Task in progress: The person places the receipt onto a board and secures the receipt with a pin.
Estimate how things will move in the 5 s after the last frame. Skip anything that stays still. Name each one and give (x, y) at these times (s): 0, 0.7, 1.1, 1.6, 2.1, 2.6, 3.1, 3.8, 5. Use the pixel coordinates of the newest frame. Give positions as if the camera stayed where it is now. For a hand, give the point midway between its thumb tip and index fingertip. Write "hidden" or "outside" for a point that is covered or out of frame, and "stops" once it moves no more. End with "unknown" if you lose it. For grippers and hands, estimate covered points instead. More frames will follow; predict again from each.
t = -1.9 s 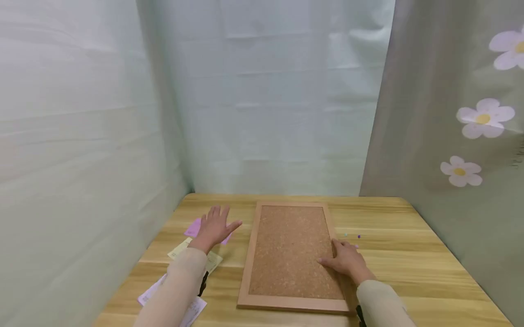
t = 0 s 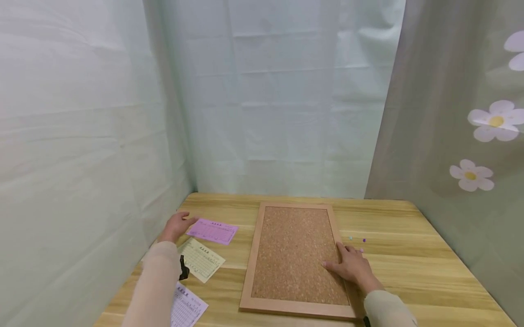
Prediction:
left hand: (182, 216) (180, 221) (179, 224) (179, 228) (179, 231) (180, 232) (181, 233) (183, 234) (178, 229)

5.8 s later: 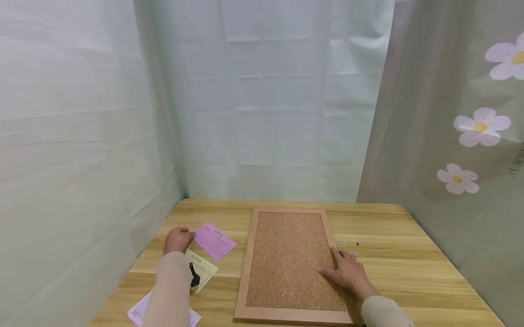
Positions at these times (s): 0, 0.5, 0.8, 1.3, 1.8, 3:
pink paper receipt: (214, 241) (214, 241) (213, 240) (212, 238) (212, 234) (225, 217)
left hand: (181, 233) (182, 236) (183, 237) (183, 232) (181, 228) (191, 214)

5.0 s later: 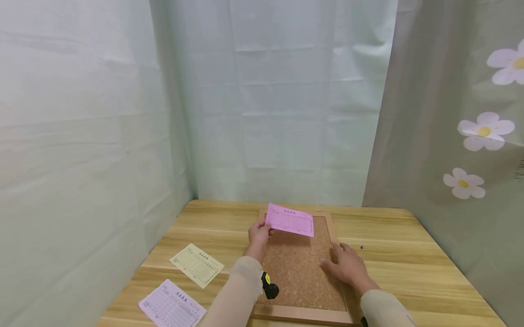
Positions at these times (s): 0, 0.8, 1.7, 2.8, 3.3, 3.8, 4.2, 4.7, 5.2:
pink paper receipt: (290, 221) (295, 233) (294, 237) stops
left hand: (261, 224) (268, 235) (263, 232) (265, 237) stops
right hand: (320, 252) (299, 252) (299, 257) (299, 256) (301, 257) (301, 258) (301, 257) (306, 257) (315, 252)

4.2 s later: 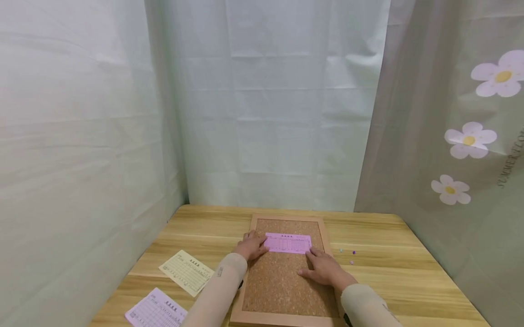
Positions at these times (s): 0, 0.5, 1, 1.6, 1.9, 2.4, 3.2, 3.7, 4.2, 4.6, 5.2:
right hand: (295, 263) (300, 263) (309, 257) (325, 242) (334, 240) (342, 246) (344, 261) stops

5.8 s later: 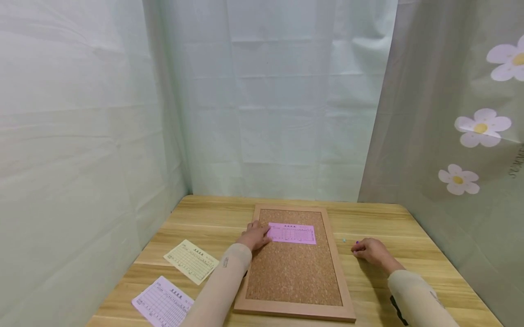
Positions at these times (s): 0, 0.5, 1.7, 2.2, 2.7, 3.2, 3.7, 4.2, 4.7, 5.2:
light pink push pin: (355, 253) (355, 252) (355, 251) (356, 252) (355, 251) (354, 250) (353, 247) (350, 241) (343, 234) (335, 229)
right hand: (345, 254) (346, 253) (346, 253) (348, 253) (347, 253) (347, 253) (346, 250) (343, 244) (335, 237) (328, 232)

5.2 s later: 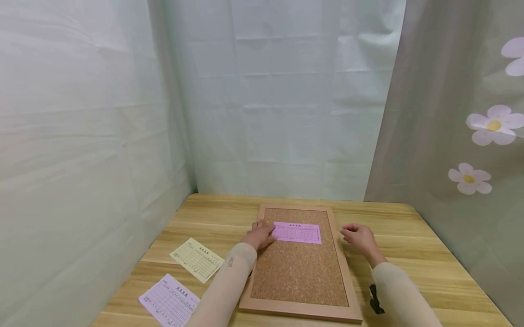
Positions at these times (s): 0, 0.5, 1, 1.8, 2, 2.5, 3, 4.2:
light pink push pin: (341, 229) (333, 226) (326, 222) (311, 216) (307, 215) (301, 215) (296, 217) (295, 223)
right hand: (334, 232) (326, 228) (317, 223) (303, 217) (300, 216) (293, 216) (290, 218) (289, 225)

